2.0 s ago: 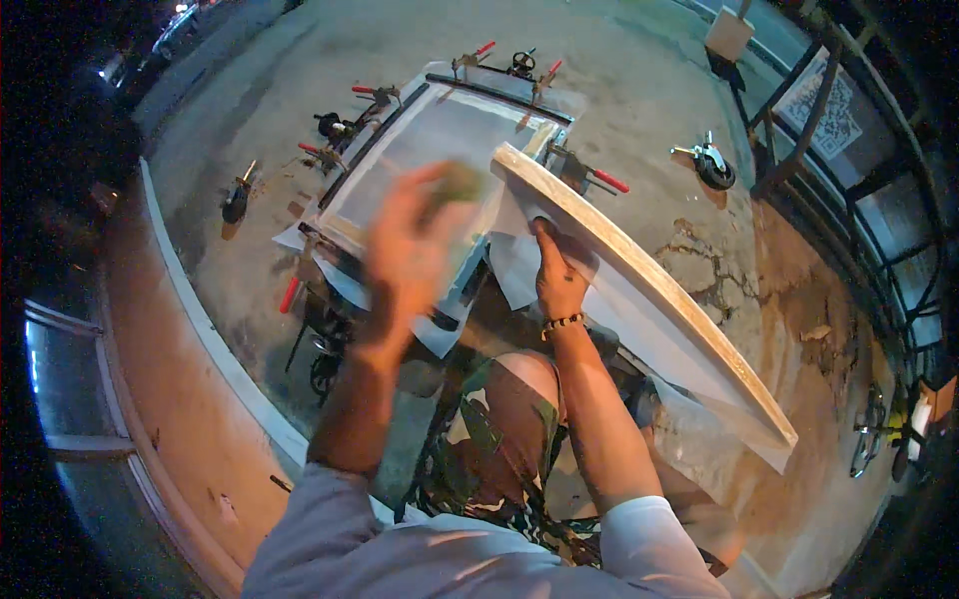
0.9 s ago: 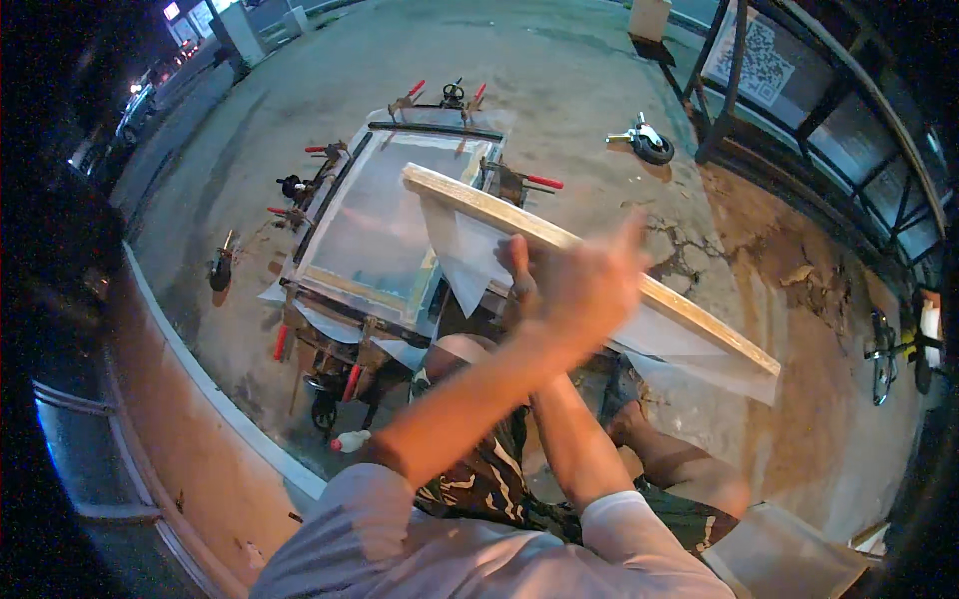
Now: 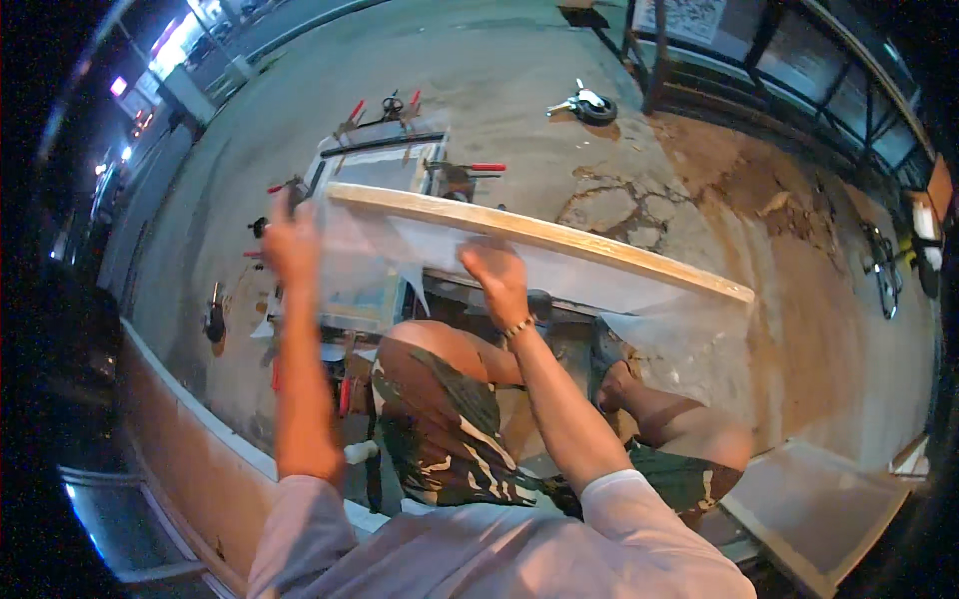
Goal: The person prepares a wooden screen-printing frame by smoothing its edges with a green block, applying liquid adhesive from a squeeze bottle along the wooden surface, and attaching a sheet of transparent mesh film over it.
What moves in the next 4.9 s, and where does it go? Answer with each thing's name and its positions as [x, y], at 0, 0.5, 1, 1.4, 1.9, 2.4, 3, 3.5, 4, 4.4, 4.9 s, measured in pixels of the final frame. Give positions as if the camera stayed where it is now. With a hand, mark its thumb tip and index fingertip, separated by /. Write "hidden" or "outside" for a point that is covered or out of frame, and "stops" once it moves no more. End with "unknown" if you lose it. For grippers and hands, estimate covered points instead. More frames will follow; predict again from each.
wooden screen-printing frame with mesh: [536, 274] [546, 267] [594, 284] [627, 289] [640, 292] [598, 277] [514, 259] [522, 266] [528, 255] [518, 255] [564, 261]
small green block: [295, 196] [390, 176] [519, 164] [735, 260] [610, 233] [650, 257] [727, 309] [313, 202] [329, 348] hidden hidden
left hand: [325, 199]/[308, 186] [621, 255]/[607, 235] [517, 175]/[525, 152] [725, 254]/[738, 255] [613, 229]/[630, 235] [643, 245]/[657, 250] [709, 293]/[716, 294] [306, 212]/[320, 198] [322, 341]/[316, 341] [339, 361]/[332, 362] [300, 352]/[302, 358]
right hand: [471, 262]/[474, 259] [547, 249]/[551, 257] [701, 321]/[675, 300] [748, 305]/[734, 307] [745, 311]/[734, 311] [748, 316]/[742, 311] [754, 315]/[752, 304] [756, 306]/[751, 294] [710, 318]/[710, 315] [664, 322]/[664, 323] [697, 329]/[705, 341]

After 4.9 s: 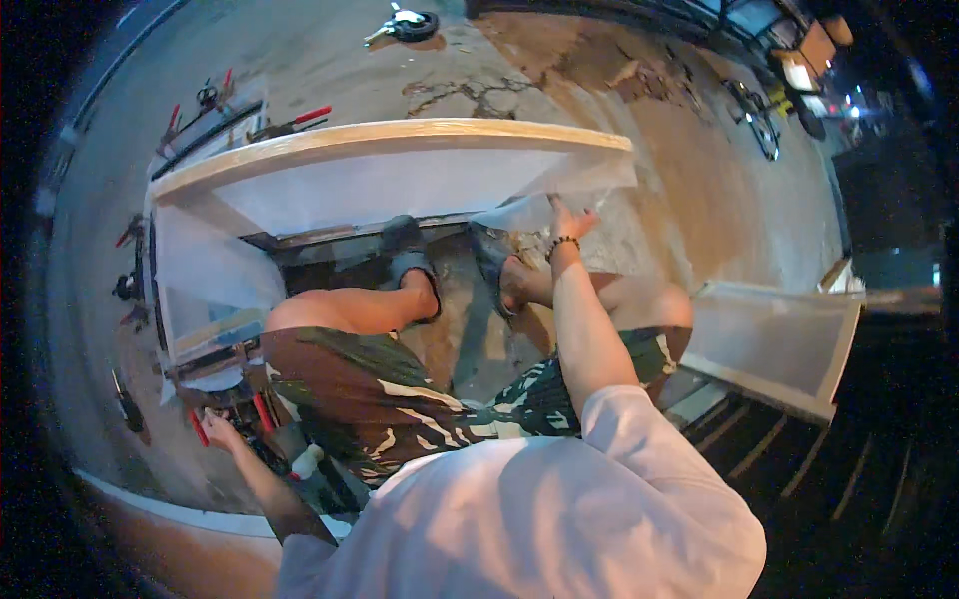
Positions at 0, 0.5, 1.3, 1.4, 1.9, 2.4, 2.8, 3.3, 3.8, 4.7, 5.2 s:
wooden screen-printing frame with mesh: [397, 183] [383, 183] [353, 173] [359, 168] [366, 186] [410, 174] [420, 150] [492, 116] [496, 177] [459, 197] [491, 257]
left hand: [202, 414]/[208, 418] [211, 374]/[219, 385] [168, 240]/[155, 245] [165, 238]/[152, 241] [392, 270]/[376, 255] [555, 163]/[542, 147] [502, 123]/[497, 100] unknown
right hand: [560, 200]/[572, 208] [544, 194]/[555, 204] [498, 201]/[493, 206] [496, 206]/[492, 210] [510, 204]/[507, 210] [521, 186]/[530, 184] [495, 172]/[506, 171] [568, 132]/[676, 81] outside [690, 162]/[647, 83] [742, 101]/[723, 104]

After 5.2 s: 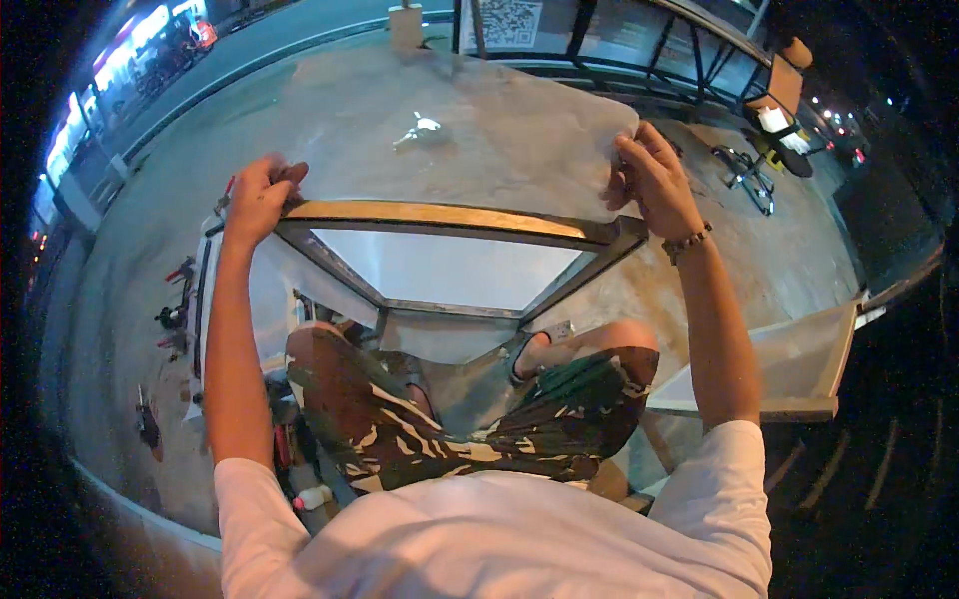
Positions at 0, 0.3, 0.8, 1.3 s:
wooden screen-printing frame with mesh: [453, 267] [418, 273] [446, 230] [456, 227]
left hand: [287, 177]/[287, 181] [290, 157]/[274, 178] [198, 254]/[197, 260] [340, 515]/[312, 495]
right hand: [629, 137]/[623, 146] [619, 121]/[620, 130] [636, 130]/[631, 104] [676, 156]/[665, 133]

